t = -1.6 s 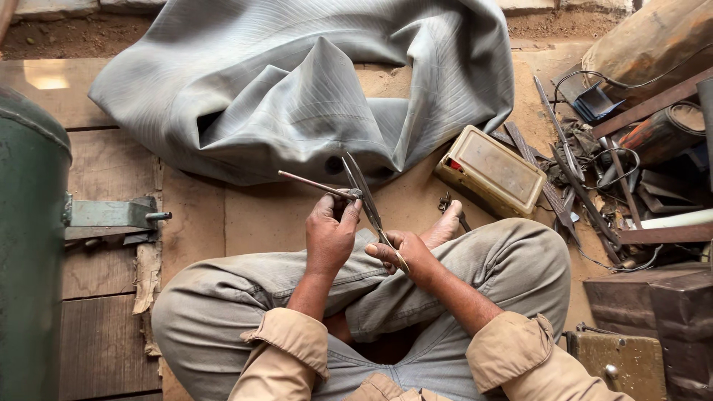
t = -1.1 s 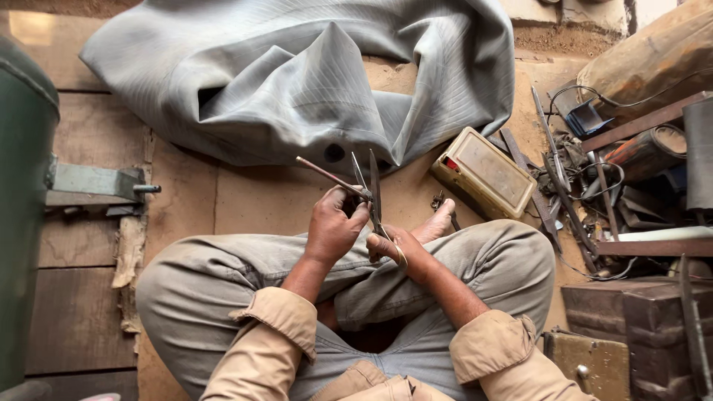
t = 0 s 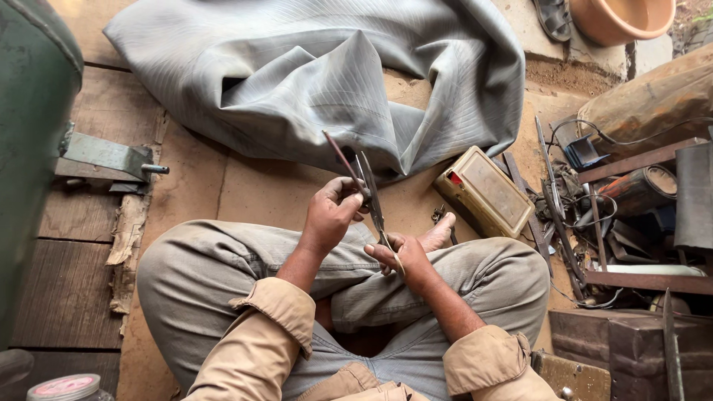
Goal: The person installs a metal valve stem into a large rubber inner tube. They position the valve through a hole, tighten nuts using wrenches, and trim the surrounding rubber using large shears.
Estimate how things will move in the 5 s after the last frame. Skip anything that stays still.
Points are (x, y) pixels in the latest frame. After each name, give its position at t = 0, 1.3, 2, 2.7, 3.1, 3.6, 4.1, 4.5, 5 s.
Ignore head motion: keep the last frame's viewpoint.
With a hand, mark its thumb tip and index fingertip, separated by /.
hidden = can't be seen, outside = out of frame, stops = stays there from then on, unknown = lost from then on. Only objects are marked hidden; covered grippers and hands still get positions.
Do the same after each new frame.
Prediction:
long metal valve stem: (345, 164) (346, 158) (349, 157) (364, 162) (358, 158) (367, 162) (362, 165) (385, 181) (383, 173)
left hand: (362, 192)/(366, 187) (356, 193)/(345, 156) (360, 194)/(353, 195) (366, 200)/(358, 207) (364, 197)/(359, 200) (356, 194)/(355, 190) (357, 197)/(353, 194) (363, 205)/(365, 195) (361, 201)/(362, 190)

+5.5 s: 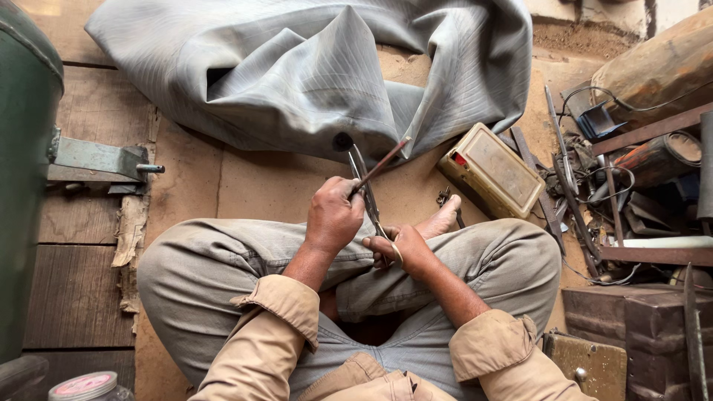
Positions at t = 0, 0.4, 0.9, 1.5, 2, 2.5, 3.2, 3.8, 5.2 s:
long metal valve stem: (380, 165) (385, 167) (388, 174) (393, 178) (396, 182) (388, 202) (392, 212) (379, 219) (378, 222)

